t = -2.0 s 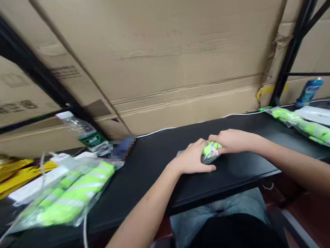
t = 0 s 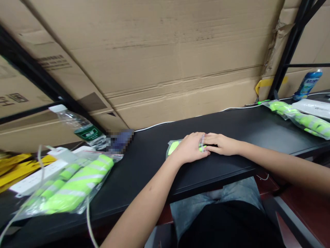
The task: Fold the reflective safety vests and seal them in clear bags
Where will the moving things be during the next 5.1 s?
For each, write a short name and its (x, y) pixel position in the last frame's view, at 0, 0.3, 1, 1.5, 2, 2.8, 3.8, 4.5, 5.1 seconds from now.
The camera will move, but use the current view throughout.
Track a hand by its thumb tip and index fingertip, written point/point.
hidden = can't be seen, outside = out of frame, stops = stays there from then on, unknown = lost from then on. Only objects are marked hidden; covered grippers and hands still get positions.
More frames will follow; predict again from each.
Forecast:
neon green reflective vest: (186, 147) (190, 147) (175, 144) (195, 131) (199, 140) (204, 139) (204, 139) (207, 139) (208, 138)
clear zip bag: (185, 147) (190, 147) (179, 144) (196, 131) (198, 140) (203, 139) (204, 138) (206, 137) (207, 136)
left hand: (209, 152)/(209, 139) (197, 160)/(193, 137) (201, 151)/(200, 138) (204, 136)/(203, 129) (194, 117)/(198, 116) (198, 120)/(198, 118) (193, 118)/(193, 121) stops
right hand: (206, 150)/(198, 147) (205, 152)/(198, 147) (199, 143)/(199, 146) (198, 131)/(203, 132) (200, 115)/(203, 118) (208, 113)/(209, 114) (208, 115)/(209, 119) (209, 115)/(209, 117) (213, 111)/(214, 114)

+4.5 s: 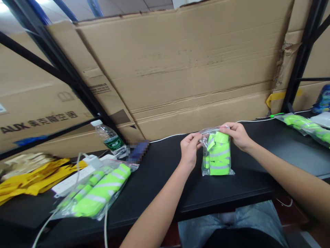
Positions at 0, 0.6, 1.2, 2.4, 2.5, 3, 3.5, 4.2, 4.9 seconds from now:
neon green reflective vest: (217, 154) (219, 152) (218, 152) (205, 149) (205, 149) (203, 153) (211, 154) (214, 139) (269, 123)
clear zip bag: (217, 152) (218, 150) (217, 150) (205, 148) (205, 148) (202, 151) (209, 153) (212, 139) (266, 123)
left hand: (204, 133)/(202, 136) (203, 133)/(203, 134) (201, 132)/(201, 134) (199, 131)/(199, 132) (200, 131)/(200, 131) (201, 132)/(200, 134) (201, 131)/(202, 133) (199, 137)/(195, 136) (202, 142)/(201, 140)
right hand: (219, 130)/(219, 131) (223, 126)/(224, 128) (222, 126)/(224, 129) (207, 131)/(208, 132) (205, 131)/(206, 132) (202, 134)/(204, 137) (205, 136)/(219, 134) (213, 150)/(209, 135) (256, 125)/(257, 122)

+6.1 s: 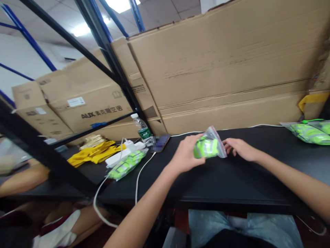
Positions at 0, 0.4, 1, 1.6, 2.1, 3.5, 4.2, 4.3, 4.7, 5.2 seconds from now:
neon green reflective vest: (206, 148) (219, 141) (213, 143) (220, 141) (223, 139) (226, 141) (242, 132) (237, 137) (226, 141) (220, 144)
clear zip bag: (210, 145) (221, 139) (216, 142) (220, 140) (221, 137) (222, 139) (201, 122) (190, 119) (216, 123) (219, 126)
left hand: (202, 158)/(203, 136) (227, 148)/(229, 140) (224, 143)/(223, 142) (210, 132)/(208, 134) (217, 137)/(212, 131) (226, 143)/(220, 134) (194, 127)/(191, 126) (188, 127)/(185, 126) (205, 128)/(205, 127) (210, 131)/(208, 131)
right hand: (226, 139)/(223, 148) (230, 137)/(232, 143) (222, 140)/(228, 148) (232, 139)/(236, 134) (235, 133)/(230, 136) (228, 148)/(227, 139) (242, 133)/(242, 131) (237, 137)/(238, 135) (226, 148)/(228, 141) (223, 143)/(228, 145)

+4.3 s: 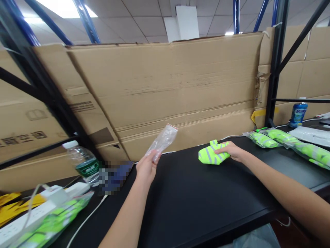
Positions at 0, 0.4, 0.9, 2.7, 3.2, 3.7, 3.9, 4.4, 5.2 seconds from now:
neon green reflective vest: (213, 154) (203, 161) (197, 165) (206, 162) (213, 165) (200, 162) (200, 161) (200, 160) (200, 158)
clear zip bag: (161, 143) (190, 144) (195, 147) (247, 141) (247, 141) (247, 141) (246, 137) (260, 128) (263, 130)
left hand: (160, 151)/(156, 150) (181, 149)/(180, 148) (186, 152)/(184, 152) (202, 173)/(200, 161) (201, 169)/(208, 165) (197, 174)/(198, 158) (195, 171)/(197, 158) (195, 171)/(195, 158) (193, 170)/(196, 162)
right hand: (214, 154)/(214, 151) (205, 167)/(206, 159) (201, 162)/(206, 163) unknown

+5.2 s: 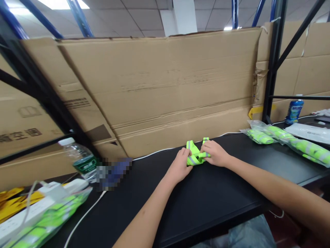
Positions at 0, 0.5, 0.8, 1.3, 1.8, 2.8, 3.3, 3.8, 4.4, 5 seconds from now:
neon green reflective vest: (197, 154) (198, 158) (199, 157) (203, 166) (203, 169) (207, 178) (203, 180) (203, 179) (207, 180) (210, 181)
left hand: (191, 166)/(193, 158) (192, 166)/(191, 155) (193, 169)/(194, 158) (194, 181)/(193, 166) (198, 188)/(197, 176) (204, 199)/(203, 183) (188, 205)/(181, 172) (180, 193)/(174, 177) (176, 209)/(172, 197) (172, 223)/(173, 211)
right hand: (204, 158)/(201, 156) (205, 159)/(202, 154) (206, 164)/(205, 159) (215, 178)/(211, 171) (210, 175)/(209, 174) (222, 198)/(216, 171) (221, 199)/(216, 178) (229, 188)/(222, 167) (252, 165)/(255, 153) (273, 186)/(263, 177)

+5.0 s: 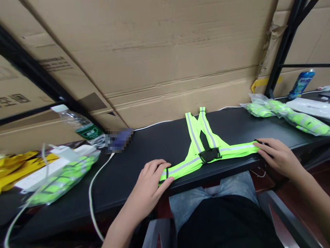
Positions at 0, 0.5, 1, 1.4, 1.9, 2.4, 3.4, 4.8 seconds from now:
left hand: (172, 175)/(172, 168) (167, 166)/(166, 162) (168, 171)/(167, 163) (173, 180)/(172, 163) (166, 184)/(165, 175) (158, 183)/(156, 178) (165, 183)/(169, 164) (200, 170)/(202, 161)
right hand: (261, 152)/(254, 146) (252, 152)/(249, 140) (201, 175)/(197, 163) (197, 179)/(196, 164) (191, 174)/(185, 171) (200, 164)/(196, 162) (246, 145)/(240, 138) (215, 164)/(209, 156)

